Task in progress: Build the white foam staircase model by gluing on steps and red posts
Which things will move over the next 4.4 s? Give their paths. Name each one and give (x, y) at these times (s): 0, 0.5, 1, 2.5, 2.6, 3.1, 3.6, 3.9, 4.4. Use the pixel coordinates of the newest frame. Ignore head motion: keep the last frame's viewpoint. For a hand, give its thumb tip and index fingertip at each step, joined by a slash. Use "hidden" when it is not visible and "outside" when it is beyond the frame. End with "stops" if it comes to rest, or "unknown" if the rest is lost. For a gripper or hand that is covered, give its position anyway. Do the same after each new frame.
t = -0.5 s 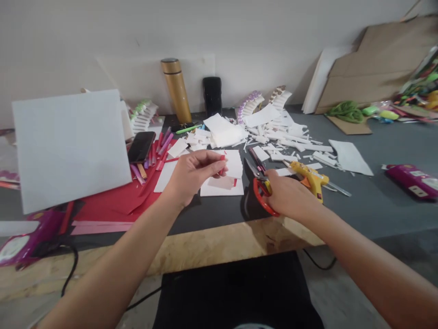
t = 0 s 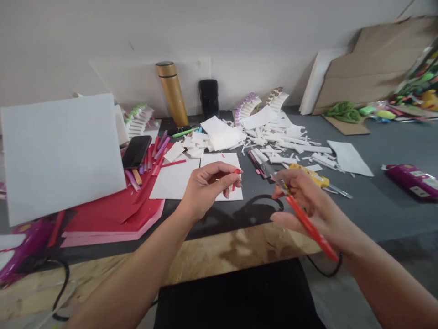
red and yellow handled scissors: (296, 205) (272, 200) (272, 199) (274, 202) (274, 203) (276, 206) (283, 201) (267, 196) (262, 196)
small red post: (237, 172) (241, 179) (243, 180) (245, 183) (245, 183) (247, 183) (243, 177) (228, 165) (210, 181)
left hand: (239, 176)/(238, 176) (245, 187)/(244, 183) (247, 187)/(245, 186) (247, 189)/(248, 187) (248, 189)/(247, 187) (252, 191)/(249, 191) (247, 181)/(249, 182) (229, 170)/(231, 168) (213, 184)/(210, 185)
right hand: (272, 213)/(275, 182) (252, 219)/(260, 185) (253, 219)/(260, 186) (255, 218)/(261, 189) (255, 218)/(262, 190) (257, 220)/(263, 193) (267, 195)/(280, 193) (264, 195)/(272, 192) (257, 200)/(271, 197)

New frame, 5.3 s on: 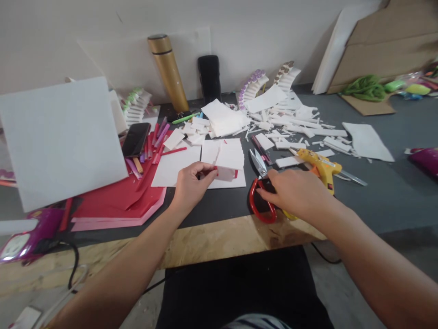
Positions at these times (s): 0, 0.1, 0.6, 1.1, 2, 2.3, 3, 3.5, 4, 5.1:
red and yellow handled scissors: (266, 183) (266, 183) (265, 183) (266, 185) (292, 180) (266, 188) stops
small red post: (214, 168) (214, 168) (215, 168) (199, 145) (223, 158) (233, 168) (234, 168) (234, 169) (235, 169) (226, 159)
left hand: (217, 172)/(216, 172) (217, 172)/(216, 172) (216, 172)/(216, 172) (207, 151)/(204, 149) (226, 161)/(223, 162) (235, 173)/(230, 172) (238, 174)/(233, 173) (235, 174)/(234, 174) (235, 175)/(234, 176) (227, 162)/(229, 164)
right hand: (261, 187)/(275, 185) (262, 187)/(276, 185) (261, 188)/(274, 185) (264, 189)/(273, 183) (282, 193)/(282, 158) (254, 208)/(258, 175) (252, 204)/(257, 175) (253, 203)/(256, 175) (255, 204)/(250, 173) (268, 183)/(276, 182)

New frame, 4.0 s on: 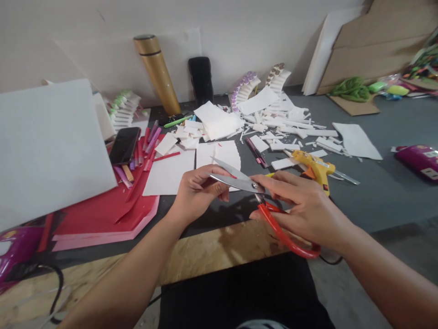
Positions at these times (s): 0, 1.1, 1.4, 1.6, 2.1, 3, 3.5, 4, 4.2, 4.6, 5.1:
yellow hot glue gun: (315, 164) (315, 164) (315, 164) (315, 164) (315, 164) (315, 164) (315, 164) (327, 159) (340, 135) (264, 120) (257, 140)
small red post: (231, 176) (221, 166) (203, 163) (206, 171) (210, 174) (212, 173) (208, 174) (222, 158) (214, 152) (200, 148) (199, 150)
left hand: (232, 182)/(231, 183) (223, 170)/(225, 170) (205, 167)/(204, 165) (210, 175)/(207, 174) (214, 178)/(212, 176) (214, 178)/(213, 177) (211, 178)/(208, 177) (222, 162)/(217, 159) (215, 157)/(215, 151) (202, 150)/(201, 146) (200, 152)/(201, 153)
right hand: (254, 212)/(247, 179) (264, 187)/(273, 185) (259, 194)/(268, 190) (258, 195)/(269, 190) (257, 194)/(270, 191) (257, 195)/(270, 189) (282, 182)/(290, 178) (322, 175)/(326, 181) (319, 155)/(316, 148) (264, 127)/(252, 143) (253, 147)/(247, 167)

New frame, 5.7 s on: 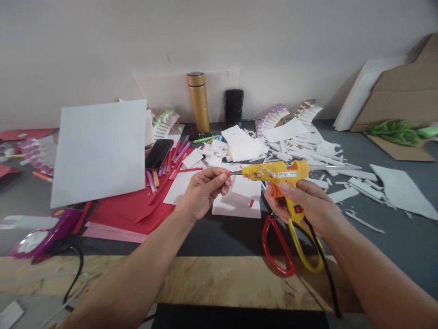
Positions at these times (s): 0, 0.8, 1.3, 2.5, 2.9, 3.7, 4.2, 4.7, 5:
yellow hot glue gun: (281, 176) (282, 176) (282, 175) (281, 176) (286, 173) (367, 215) (349, 210) stops
small red post: (227, 174) (228, 174) (228, 174) (228, 174) (230, 174) (244, 185) (239, 184) (237, 195) (235, 196)
left hand: (228, 176)/(227, 176) (228, 177)/(228, 176) (228, 177)/(227, 176) (229, 177)/(227, 175) (231, 178)/(229, 175) (243, 182)/(239, 188) (238, 188)/(235, 183) (237, 197)/(230, 191) (239, 198)/(235, 194)
right hand: (277, 183)/(270, 201) (278, 183)/(271, 200) (279, 182)/(273, 202) (278, 181)/(274, 202) (293, 169)/(285, 194) (372, 207)/(369, 230) (346, 218)/(356, 239) (264, 186)/(256, 188) (239, 193)/(241, 199)

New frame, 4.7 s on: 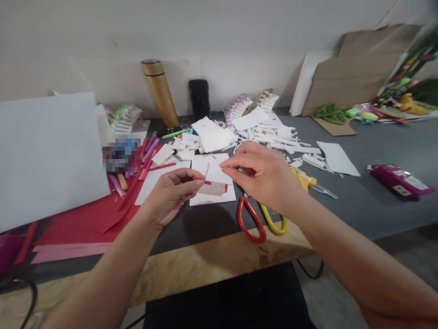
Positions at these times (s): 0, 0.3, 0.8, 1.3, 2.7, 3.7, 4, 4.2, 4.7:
left hand: (207, 184)/(201, 179) (209, 185)/(206, 182) (207, 183)/(205, 181) (204, 180)/(201, 177) (207, 187)/(206, 187) (209, 187)/(210, 188) stops
right hand: (228, 168)/(222, 172) (209, 180)/(212, 185) (209, 184)/(211, 189) (222, 186)/(219, 178) (222, 185)/(221, 179) (224, 183)/(219, 179) (222, 184)/(213, 177) stops

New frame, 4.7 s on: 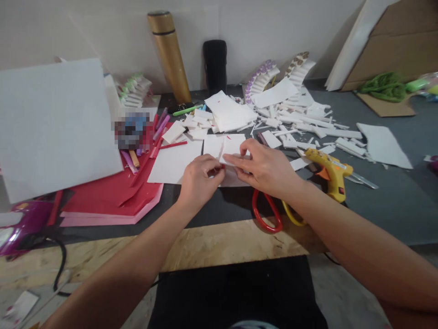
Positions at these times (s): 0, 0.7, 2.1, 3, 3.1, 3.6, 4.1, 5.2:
small red post: (222, 167) (224, 169) (226, 166) (226, 166) (229, 164) (238, 140) (238, 133) (243, 131)
white foam staircase model: (226, 160) (226, 160) (226, 160) (229, 157) (230, 156) (236, 142) (237, 137) (240, 136)
left hand: (221, 170)/(225, 173) (222, 168)/(226, 172) (211, 166)/(231, 162) (201, 184)/(209, 180) (201, 183)/(212, 178) (210, 166)/(219, 160) (210, 156)/(217, 152) (211, 157)/(220, 152)
right hand: (236, 167)/(226, 158) (236, 166)/(227, 159) (259, 141)/(247, 138) (257, 140)/(249, 140) (258, 137)/(251, 144) (267, 119)/(259, 137) (271, 117)/(260, 135) (274, 148)/(263, 119)

